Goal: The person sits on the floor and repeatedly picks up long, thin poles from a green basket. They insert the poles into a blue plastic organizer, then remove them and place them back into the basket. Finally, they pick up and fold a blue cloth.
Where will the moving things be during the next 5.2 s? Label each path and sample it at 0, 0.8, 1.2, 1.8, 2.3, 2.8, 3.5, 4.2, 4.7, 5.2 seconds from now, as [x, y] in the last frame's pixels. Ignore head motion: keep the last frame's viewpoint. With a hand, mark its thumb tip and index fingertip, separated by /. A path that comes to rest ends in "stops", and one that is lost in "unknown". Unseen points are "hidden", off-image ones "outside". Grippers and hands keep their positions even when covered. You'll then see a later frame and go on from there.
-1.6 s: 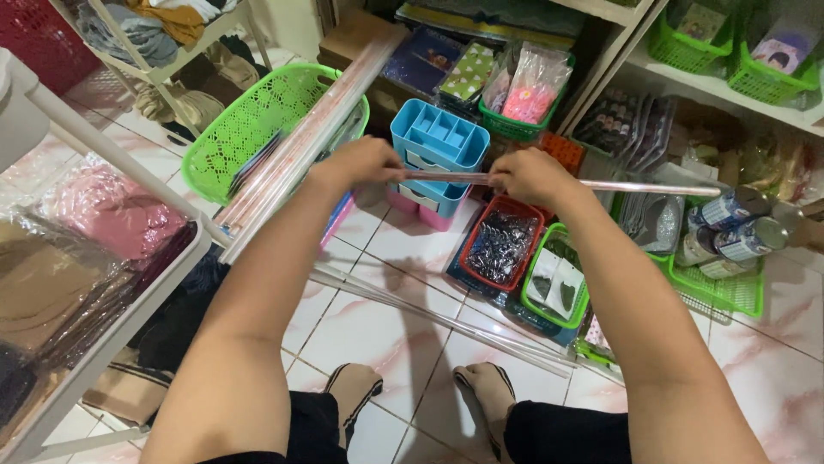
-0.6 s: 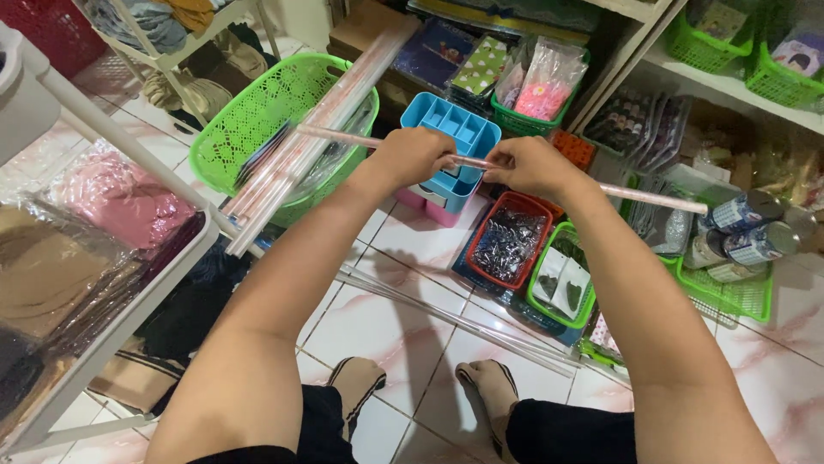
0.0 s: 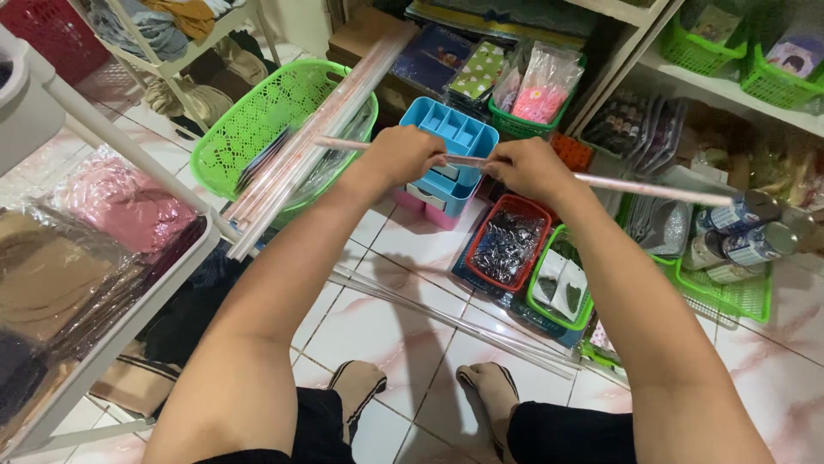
long thin pink patterned roll: [518, 169] [560, 181] [531, 178] [532, 183] [543, 188] [557, 188] [522, 189] [486, 181] [467, 178] [447, 165]
left hand: [443, 165]/[441, 156] [404, 164]/[404, 158] [450, 169]/[441, 158] [450, 154]/[421, 167] [429, 157]/[403, 172] [443, 175]/[435, 170] [451, 172]/[449, 166] [461, 180]/[458, 172] stops
right hand: [486, 172]/[487, 165] [491, 176]/[493, 174] [480, 174]/[480, 170] [472, 181]/[475, 181] [487, 184]/[488, 186] [490, 182]/[494, 184] [475, 183]/[478, 183] [473, 181]/[476, 186] [473, 182]/[474, 186] [484, 181]/[478, 177]

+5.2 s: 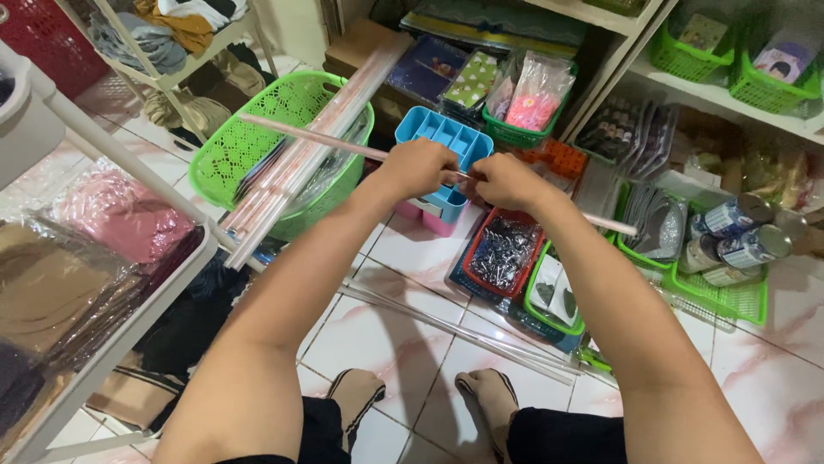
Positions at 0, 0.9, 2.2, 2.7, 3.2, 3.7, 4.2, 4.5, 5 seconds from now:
long thin pink patterned roll: [439, 170] [369, 138] [429, 150] [391, 126] [345, 127] [338, 137] [336, 138] [336, 142] [334, 146]
left hand: [455, 183]/[453, 174] [423, 162]/[422, 156] [396, 165]/[398, 165] [360, 174]/[357, 175] [331, 164]/[322, 153] [319, 173]/[312, 168] [297, 186]/[301, 171] [296, 181]/[298, 174] [341, 181]/[341, 162]
right hand: [476, 185]/[470, 182] [478, 177]/[479, 180] [451, 149]/[447, 131] [397, 123]/[392, 109] [342, 129]/[354, 105] [344, 131]/[363, 112] [336, 142]/[349, 120] [331, 150]/[343, 135] [353, 151]/[362, 135]

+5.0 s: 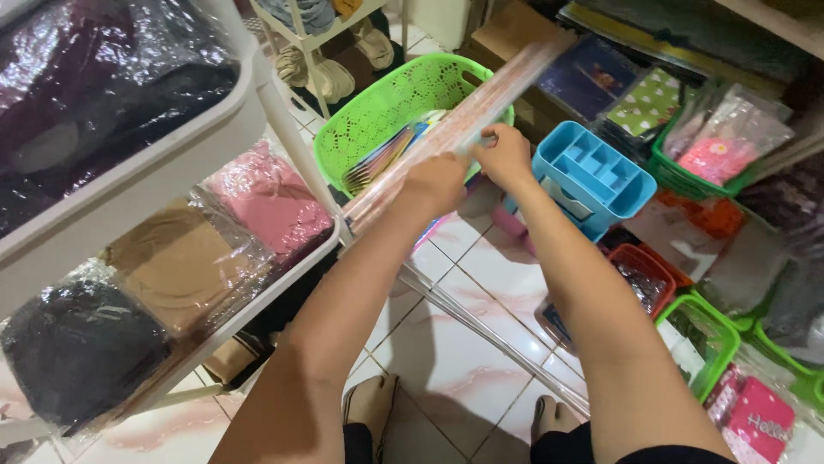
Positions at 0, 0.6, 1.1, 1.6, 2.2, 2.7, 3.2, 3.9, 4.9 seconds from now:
long thin clear white roll: [487, 335] [487, 335] [479, 329] [662, 277] [656, 192] [629, 172] [606, 161] [590, 161] [584, 161]
left hand: [456, 180]/[459, 159] [480, 294]/[486, 290] [483, 308]/[473, 306] [558, 254]/[564, 248] [665, 218]/[661, 197] [653, 193]/[653, 176] [657, 198]/[656, 176] [629, 179]/[632, 173] [638, 209]/[639, 184]
right hand: [471, 146]/[484, 131] [550, 248]/[550, 228] [550, 302]/[550, 287] [590, 283]/[581, 253] [696, 221]/[695, 201] [682, 201]/[674, 190] [670, 195]/[663, 182] [672, 203]/[671, 193] [675, 208]/[672, 187]

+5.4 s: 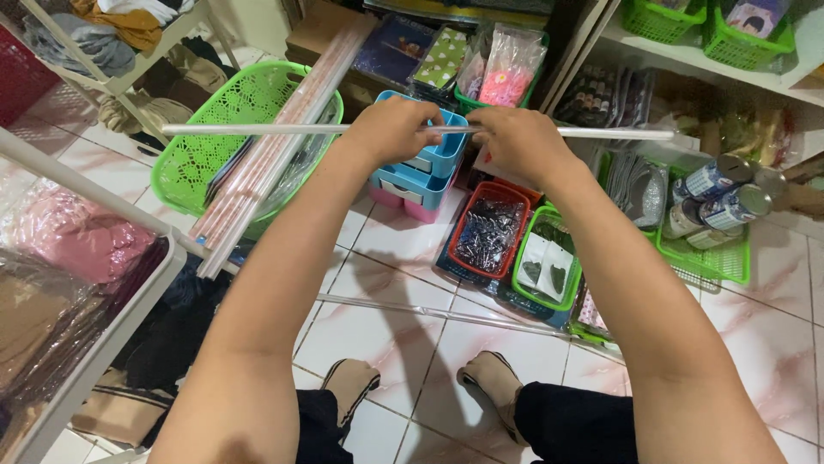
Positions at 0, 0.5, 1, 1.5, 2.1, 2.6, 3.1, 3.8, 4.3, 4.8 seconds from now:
long thin clear white roll: [420, 130] [433, 124] [420, 115] [391, 116] [314, 106] [323, 146] [356, 165] [355, 162] [362, 152] [408, 161]
left hand: [440, 140]/[438, 128] [440, 133]/[439, 117] [452, 126]/[452, 107] [430, 125]/[428, 120] [391, 121]/[399, 122] [418, 160]/[420, 148] [437, 174]/[432, 165] [464, 169]/[458, 165] [458, 155]/[456, 150] [451, 159]/[448, 156]
right hand: [480, 136]/[471, 117] [488, 126]/[486, 115] [492, 124]/[481, 113] [484, 150]/[486, 137] [519, 147]/[515, 138] [522, 165]/[522, 161] [515, 169]/[514, 162] [498, 176]/[503, 154] [494, 164]/[506, 154] [484, 166]/[495, 153]

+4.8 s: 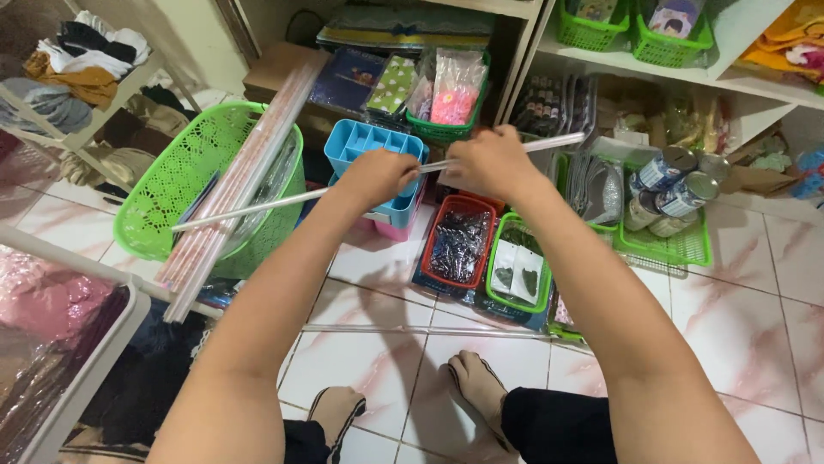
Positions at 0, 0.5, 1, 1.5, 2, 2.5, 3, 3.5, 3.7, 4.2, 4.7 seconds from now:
long thin clear white roll: [376, 182] [393, 180] [395, 174] [385, 146] [279, 174] [236, 171] [223, 168] stops
left hand: [417, 175]/[415, 173] [410, 183]/[411, 178] [388, 184]/[387, 181] [362, 198]/[361, 192] [333, 210]/[327, 206] [291, 207]/[285, 196] [286, 198]/[270, 183] [270, 207]/[267, 195] [268, 207]/[269, 195] [272, 209]/[270, 200] [272, 215]/[272, 209]
right hand: [449, 179]/[458, 165] [432, 174]/[433, 170] [420, 176]/[417, 171] [407, 165]/[401, 167] [366, 149]/[352, 141] [306, 157]/[313, 125] [294, 165]/[313, 145] [293, 176]/[312, 156] [293, 177]/[311, 159] [286, 185]/[301, 170] [281, 196]/[281, 192]

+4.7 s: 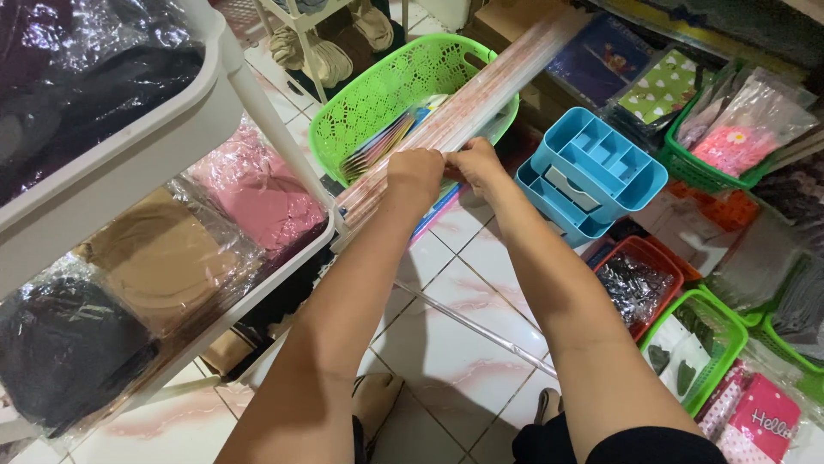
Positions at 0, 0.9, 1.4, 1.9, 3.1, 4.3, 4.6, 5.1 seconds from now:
long thin clear white roll: [457, 140] [478, 207] stops
long thin clear white roll: [496, 339] [496, 339] [496, 339] [486, 360] [698, 211] [612, 185] [598, 166] [610, 171]
left hand: [430, 175]/[430, 168] [483, 198]/[483, 193] [505, 290]/[510, 285] [470, 340]/[471, 336] [672, 240]/[674, 222] [644, 210]/[636, 204] [638, 202]/[648, 203] [661, 208]/[644, 198]
right hand: [441, 155]/[441, 151] [516, 173]/[524, 161] [556, 281]/[554, 260] [530, 355]/[528, 336] [708, 255]/[702, 228] [675, 231]/[674, 224] [672, 232]/[677, 221] [691, 228]/[689, 221]

